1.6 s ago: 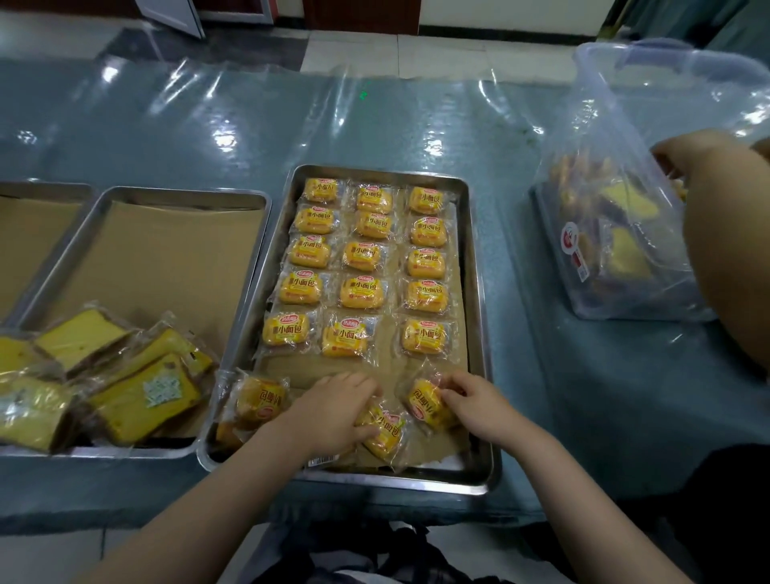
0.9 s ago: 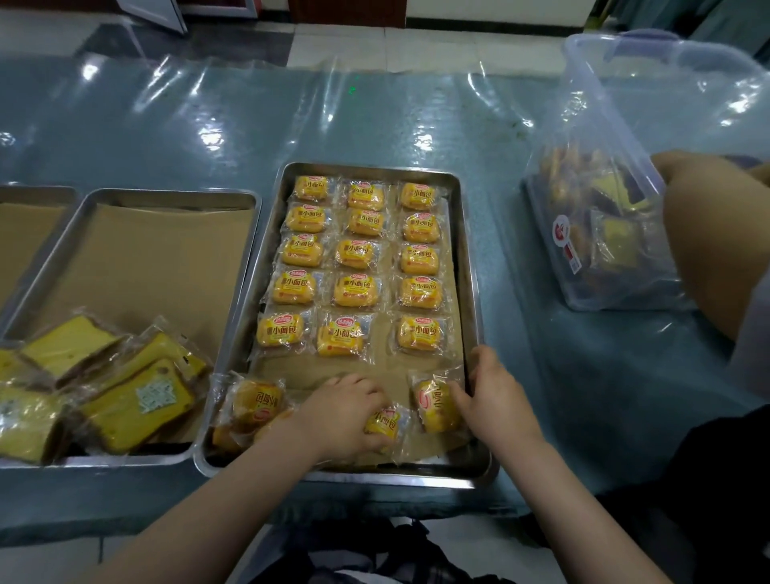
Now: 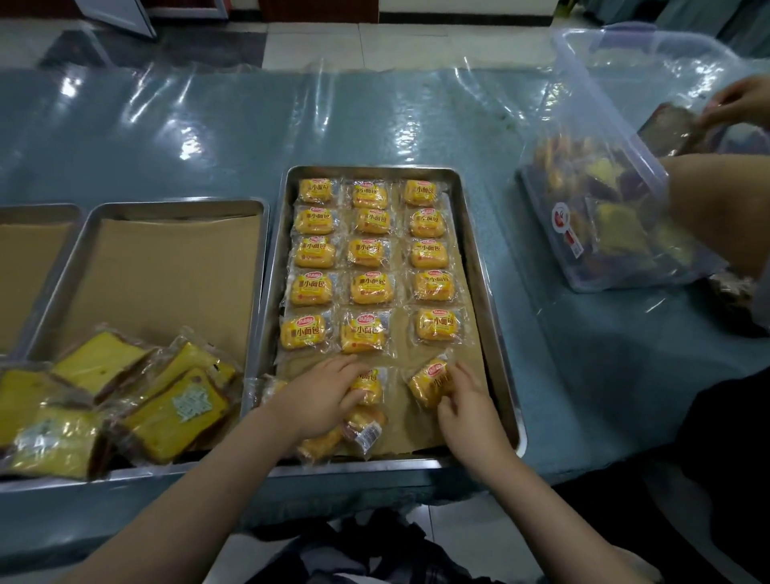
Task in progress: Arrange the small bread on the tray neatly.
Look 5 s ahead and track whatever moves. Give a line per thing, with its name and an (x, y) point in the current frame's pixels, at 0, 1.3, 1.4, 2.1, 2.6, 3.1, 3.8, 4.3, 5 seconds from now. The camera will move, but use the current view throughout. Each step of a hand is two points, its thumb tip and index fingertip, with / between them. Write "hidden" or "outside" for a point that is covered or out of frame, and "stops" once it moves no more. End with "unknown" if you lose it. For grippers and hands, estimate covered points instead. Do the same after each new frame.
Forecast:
small wrapped bread: (431, 382) (433, 372) (433, 372) (446, 372) (436, 360) stops
small wrapped bread: (366, 387) (383, 416) (389, 423) (421, 429) (440, 422) (449, 421) stops
small wrapped bread: (365, 426) (365, 426) (365, 426) (365, 426) (365, 426) (365, 426) (333, 411) (328, 404) (356, 380)
left hand: (365, 387)/(371, 359) (362, 429)/(370, 384) (357, 427)/(366, 387) (392, 440)/(416, 421) (418, 455)/(435, 418) (431, 462)/(444, 416) (334, 401)/(350, 376) (328, 391)/(343, 369) (345, 403)/(367, 375)
right hand: (442, 398)/(436, 362) (397, 442)/(380, 409) (401, 446)/(383, 418) (453, 413)/(439, 373) (468, 410)/(448, 387) (476, 447)/(459, 413) (369, 428)/(366, 397) (364, 398)/(364, 383) (378, 424)/(367, 385)

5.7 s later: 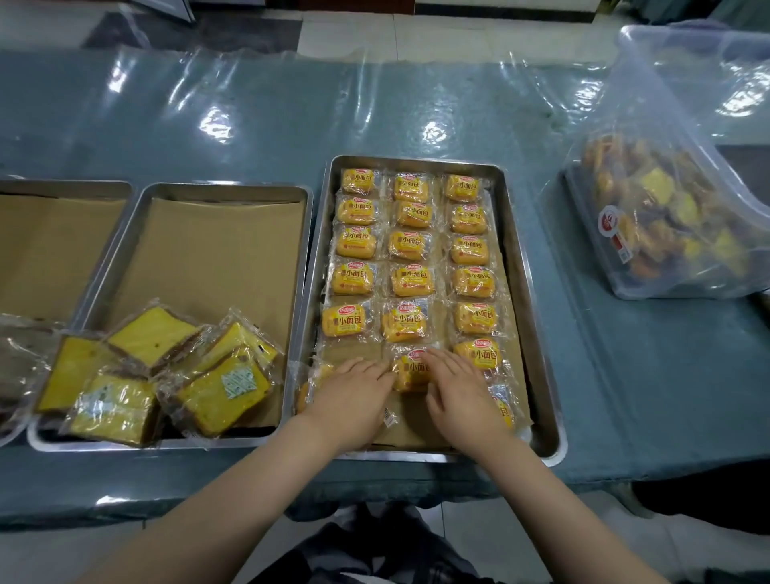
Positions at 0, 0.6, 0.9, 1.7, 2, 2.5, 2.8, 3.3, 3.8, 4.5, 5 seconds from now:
small wrapped bread: (365, 423) (366, 421) (367, 421) (365, 437) (384, 437) (411, 433) (409, 430) (385, 415) (374, 404) (387, 416) (420, 418)
left hand: (385, 394)/(401, 361) (379, 429)/(375, 399) (378, 436)/(383, 391) (361, 423)/(371, 397) (379, 389)/(388, 373) (407, 416)/(412, 387) (421, 410)/(412, 395) (380, 418)/(373, 352) (366, 413)/(388, 380) (384, 423)/(385, 398) (429, 475)/(426, 425)
right hand: (431, 381)/(420, 344) (411, 358)/(416, 324) (412, 354)/(415, 320) (357, 452)/(367, 400) (384, 422)/(385, 406) (433, 414)/(428, 417) (429, 413)/(425, 395) (406, 428)/(402, 399) (432, 408)/(418, 379) (438, 396)/(414, 365) (432, 386)/(418, 379)

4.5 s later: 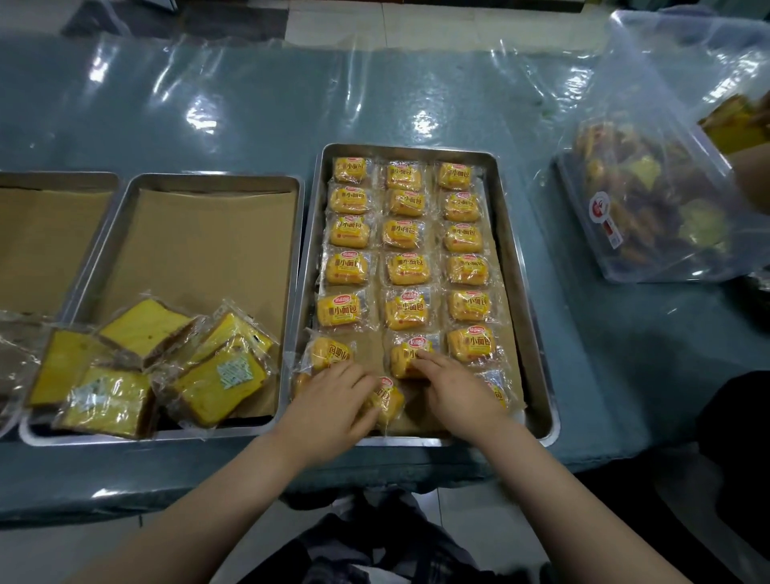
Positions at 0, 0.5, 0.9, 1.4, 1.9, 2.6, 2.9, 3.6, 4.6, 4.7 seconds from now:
small wrapped bread: (384, 400) (416, 402) (428, 404) (419, 401) (421, 401) (429, 401) stops
small wrapped bread: (330, 354) (330, 354) (330, 354) (330, 354) (330, 354) (322, 363) (331, 368) (342, 374) (331, 360) (333, 359)
left hand: (381, 407)/(382, 384) (426, 457)/(422, 410) (432, 450)/(431, 402) (406, 463)/(409, 406) (397, 431)/(402, 419) (313, 365)/(322, 345) (326, 339)/(339, 328) (338, 340)/(356, 329) (335, 377)/(344, 346) (340, 381)/(344, 345)
right hand: (434, 381)/(410, 352) (428, 371)/(414, 365) (447, 376)/(414, 358) (462, 414)/(432, 411) (471, 404)/(446, 408) (342, 394)/(338, 348) (327, 387)/(350, 373) (338, 393)/(347, 371) (365, 387)/(351, 342) (362, 394)/(352, 343)

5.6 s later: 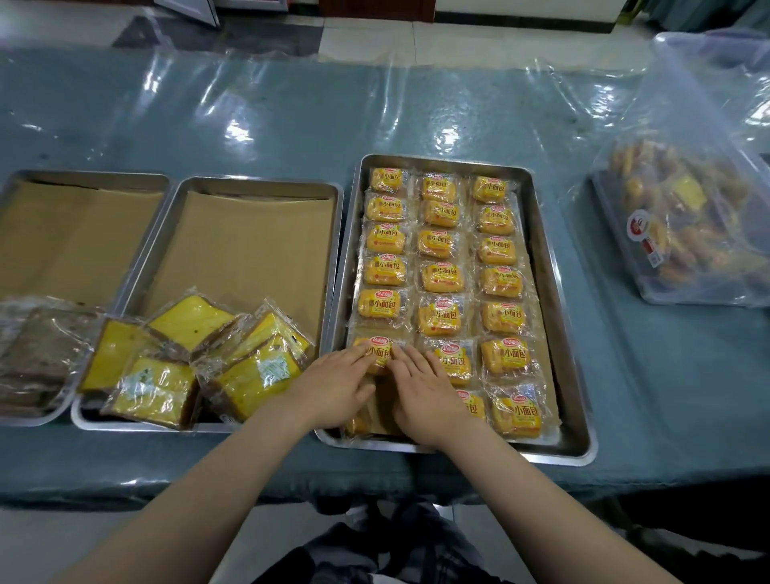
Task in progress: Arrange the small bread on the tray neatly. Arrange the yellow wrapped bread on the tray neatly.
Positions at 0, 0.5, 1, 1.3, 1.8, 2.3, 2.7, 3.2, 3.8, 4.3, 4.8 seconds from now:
small wrapped bread: (356, 423) (346, 420) (349, 426) (354, 429) (367, 422) (364, 412) (369, 418) (373, 408) (378, 406) stops
left hand: (377, 381)/(379, 345) (317, 405)/(358, 388) (360, 392)/(362, 383) (362, 389)/(358, 393) (357, 402)/(356, 377) (371, 406)/(378, 385) (354, 422)/(388, 404) (362, 424)/(367, 387) (349, 461)/(359, 413) (384, 382)/(394, 341) (385, 383)/(389, 344)
right hand: (397, 395)/(387, 351) (360, 428)/(359, 391) (367, 425)/(364, 401) (396, 404)/(387, 410) (406, 400)/(399, 397) (388, 441)/(369, 428) (404, 424)/(384, 381) (393, 446)/(406, 416) (391, 449)/(394, 415) (418, 405)/(422, 365) (423, 393)/(428, 358)

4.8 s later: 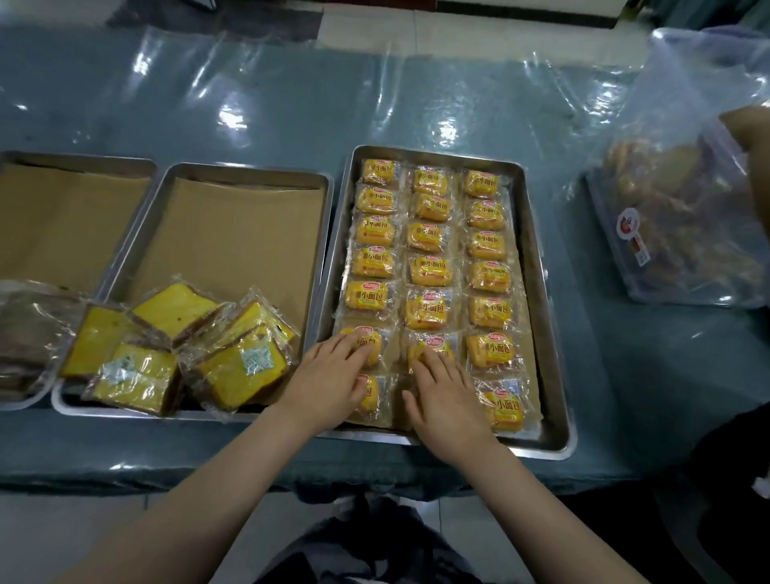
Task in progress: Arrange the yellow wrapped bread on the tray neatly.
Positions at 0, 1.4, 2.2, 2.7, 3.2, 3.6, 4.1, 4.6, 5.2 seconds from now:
yellow wrapped bread slice: (174, 308) (171, 288) (197, 188) stops
yellow wrapped bread slice: hidden hidden (199, 333) (199, 333) (199, 333) (193, 330) (208, 296) (250, 255) (265, 230)
left hand: (368, 374)/(374, 336) (92, 283)/(106, 260) (106, 268)/(126, 245) (106, 283)/(117, 250) (122, 301)/(144, 277) (140, 302)/(157, 279) (145, 284)/(153, 264) (142, 279)/(154, 243) (147, 282)/(153, 242)
right hand: (405, 385)/(412, 351) (143, 310)/(171, 297) (181, 213)/(198, 194) (185, 234)/(206, 216) (211, 290)/(216, 278) (156, 338)/(190, 337) (162, 304)/(224, 305) (242, 277)/(254, 256) (273, 247)/(274, 224)

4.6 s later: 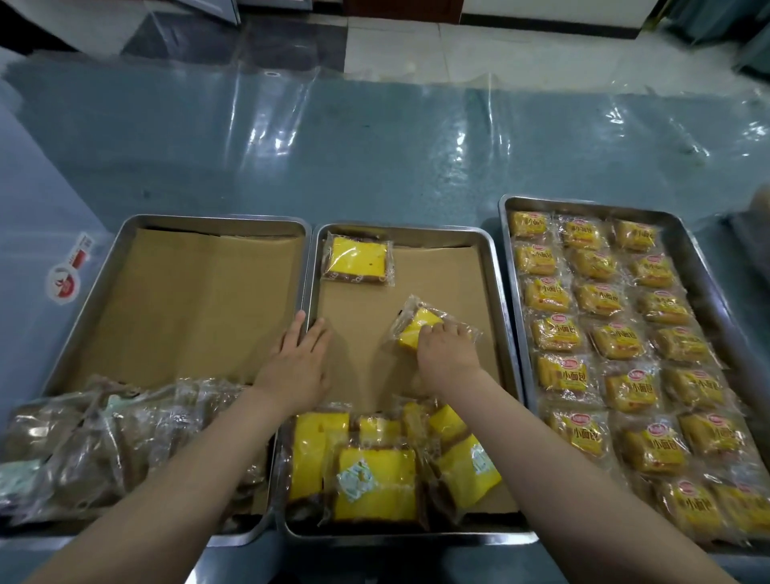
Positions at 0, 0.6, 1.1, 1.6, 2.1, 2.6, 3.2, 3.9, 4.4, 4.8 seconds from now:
yellow wrapped bread slice: (425, 329) (435, 299) (437, 302) (435, 301) (442, 265) stops
yellow wrapped bread slice: (316, 453) (316, 453) (316, 453) (316, 453) (316, 453) (316, 453) (312, 453) (339, 401) (350, 384) (351, 363)
left hand: (327, 367)/(329, 323) (332, 369)/(327, 321) (332, 369)/(328, 319) (333, 369)/(327, 320) (333, 370)/(327, 320) (307, 365)/(327, 335) (296, 390)/(304, 355) (301, 419)/(326, 381) (311, 383)/(342, 355) (353, 408)/(353, 377)
right hand: (432, 359)/(433, 331) (455, 321)/(450, 293) (459, 277)/(448, 282) (437, 320)/(441, 304) (448, 287)/(443, 268) (405, 356)/(386, 328) (324, 432)/(330, 409) (364, 396)/(385, 386) (374, 405)/(384, 389) (374, 389)/(373, 356)

